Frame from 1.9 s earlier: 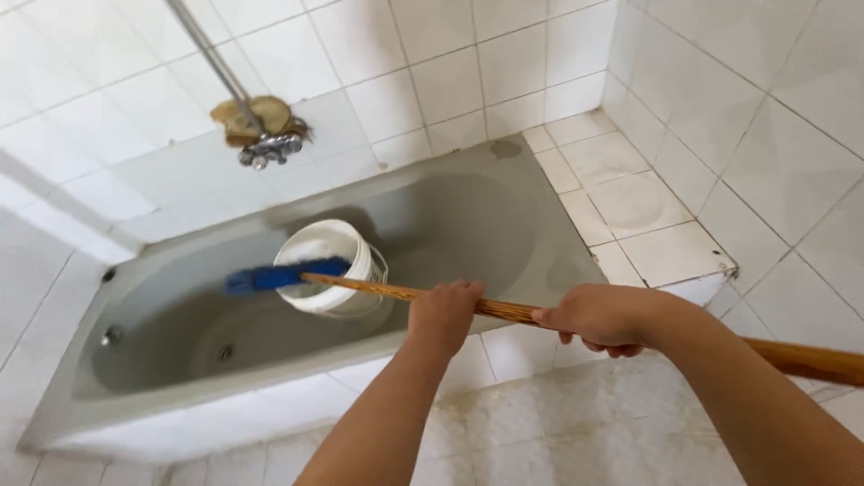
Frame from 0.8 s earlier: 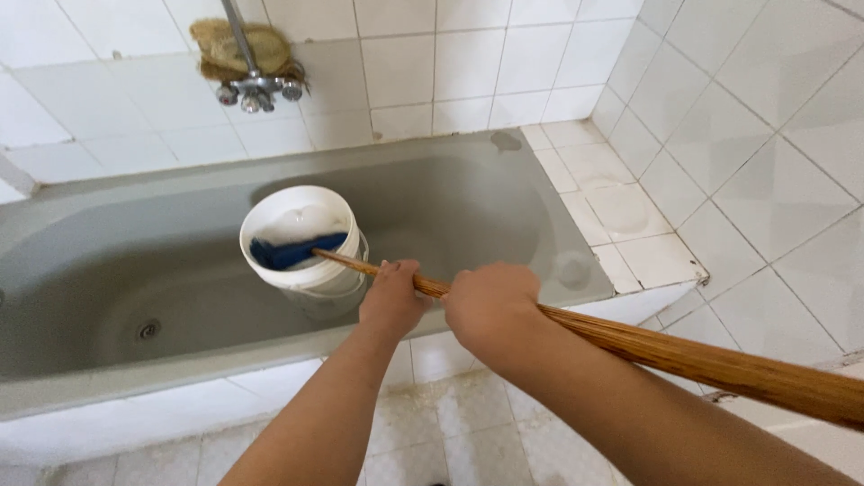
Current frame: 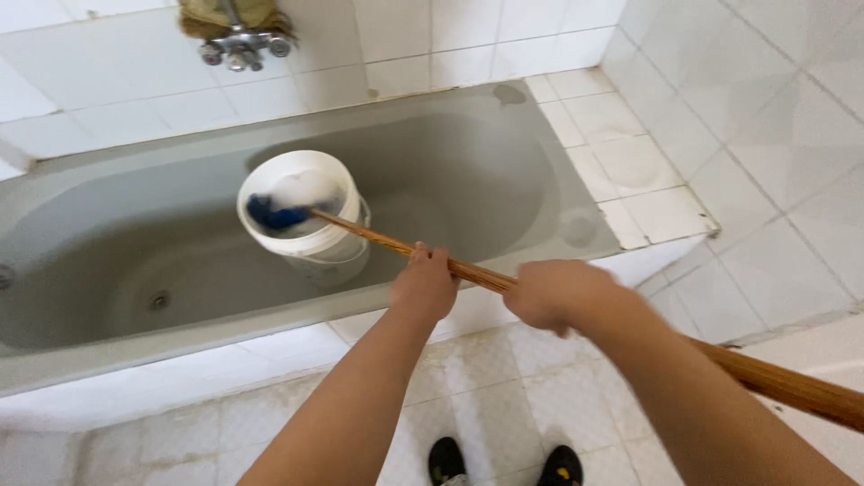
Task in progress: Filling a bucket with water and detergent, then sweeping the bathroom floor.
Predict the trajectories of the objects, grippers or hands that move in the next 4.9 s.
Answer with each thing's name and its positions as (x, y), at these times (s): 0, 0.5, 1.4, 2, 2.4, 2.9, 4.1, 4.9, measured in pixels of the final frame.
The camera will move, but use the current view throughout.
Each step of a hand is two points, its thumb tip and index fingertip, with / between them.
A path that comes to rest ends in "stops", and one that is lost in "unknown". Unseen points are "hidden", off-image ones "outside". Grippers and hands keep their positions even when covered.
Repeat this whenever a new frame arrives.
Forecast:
wooden-handled broom with blue head: (385, 242) (397, 247) (370, 267) (387, 274) (366, 296) (347, 296) (285, 400) outside
left hand: (456, 275)/(441, 253) (465, 272)/(438, 251) (440, 296)/(433, 298) (456, 303)/(450, 298) (472, 355)/(450, 339) (421, 375)/(413, 357) (389, 476)/(374, 476) outside
right hand: (516, 304)/(538, 318) (548, 294)/(592, 324) (473, 328)/(506, 342) (517, 361)/(529, 358) (477, 380)/(519, 415) (429, 400)/(445, 429) outside outside

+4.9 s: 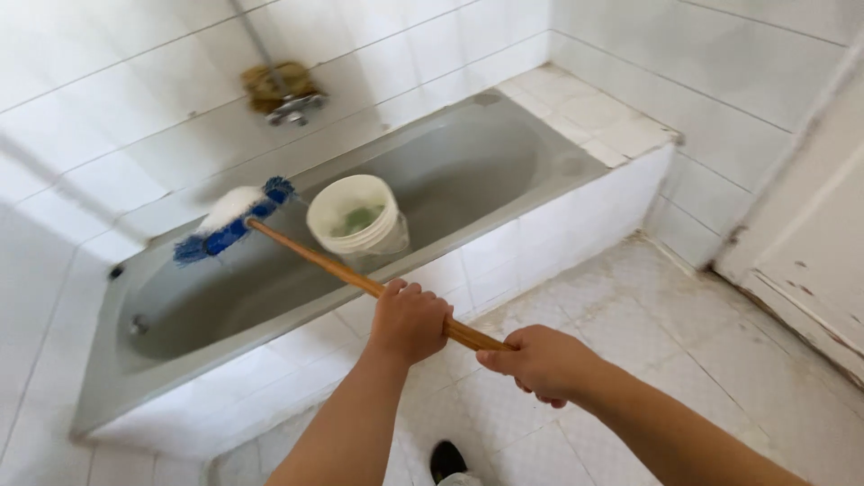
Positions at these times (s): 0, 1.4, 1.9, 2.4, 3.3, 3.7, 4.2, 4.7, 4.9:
wooden-handled broom with blue head: (348, 275) (319, 458) (381, 485) outside (357, 479) (369, 474) (390, 476) outside outside
left hand: (442, 316)/(435, 323) (409, 426)/(401, 430) (429, 436)/(428, 425) (403, 445)/(391, 423) (448, 431)/(431, 411) (452, 420)/(446, 422) (480, 410)/(469, 414) outside outside
right hand: (479, 356)/(513, 379) (474, 384)/(469, 382) (487, 339)/(478, 332) (505, 366)/(498, 355) (476, 387)/(487, 383) (499, 387)/(505, 366) (521, 362)/(547, 342) (430, 461)/(447, 438) outside

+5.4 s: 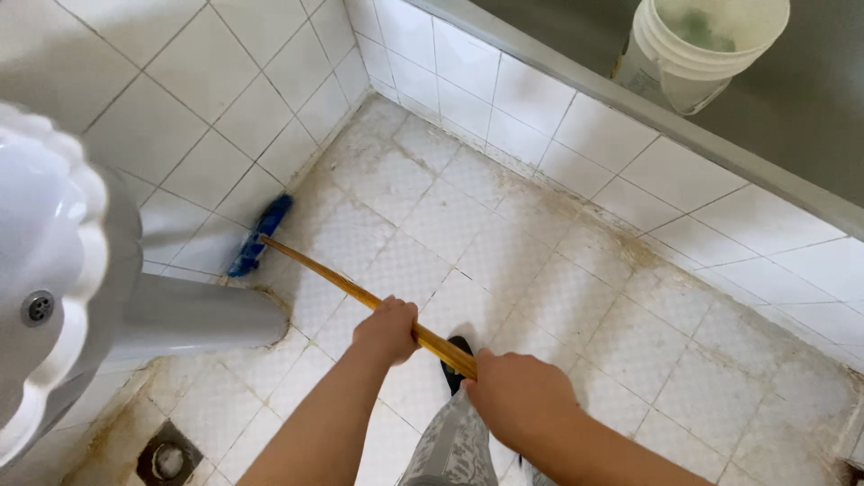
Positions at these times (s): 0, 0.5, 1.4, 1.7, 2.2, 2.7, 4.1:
wooden-handled broom with blue head: (344, 285) (377, 344) outside outside (422, 463) (335, 399) outside
left hand: (421, 348)/(410, 328) (467, 389)/(453, 368) outside outside outside/(489, 466) (394, 442)/(393, 421) outside
right hand: (467, 384)/(490, 385) (537, 482)/(567, 477) outside outside outside outside unknown

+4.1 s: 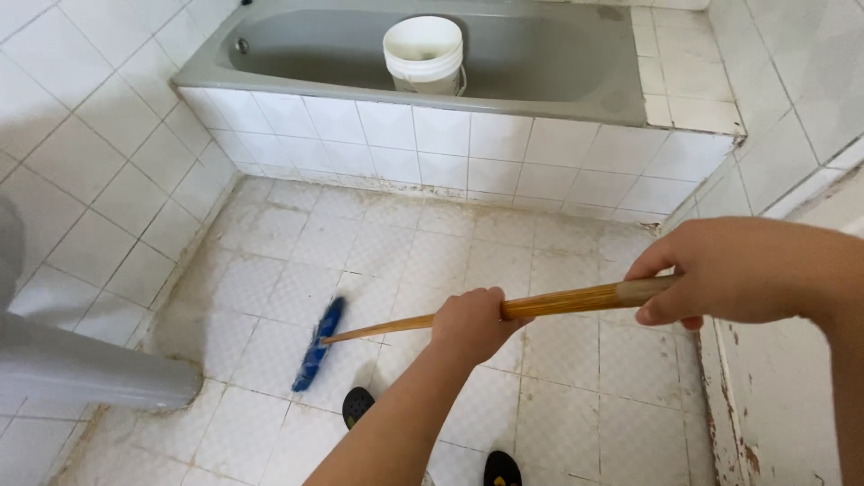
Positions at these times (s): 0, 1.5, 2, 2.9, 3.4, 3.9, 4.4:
wooden-handled broom with blue head: (401, 324) (221, 237) (276, 243) (430, 200) (358, 175) (258, 156) (228, 157)
left hand: (527, 319)/(493, 317) (288, 277)/(280, 261) (361, 272)/(345, 253) (538, 210)/(509, 217) (439, 193)/(427, 192) (324, 188)/(317, 183) (304, 193)/(282, 179)
right hand: (640, 326)/(654, 318) (289, 265)/(302, 267) (372, 251)/(394, 257) (590, 173)/(614, 185) (470, 153)/(492, 164) (329, 148)/(346, 156) (292, 150)/(307, 159)

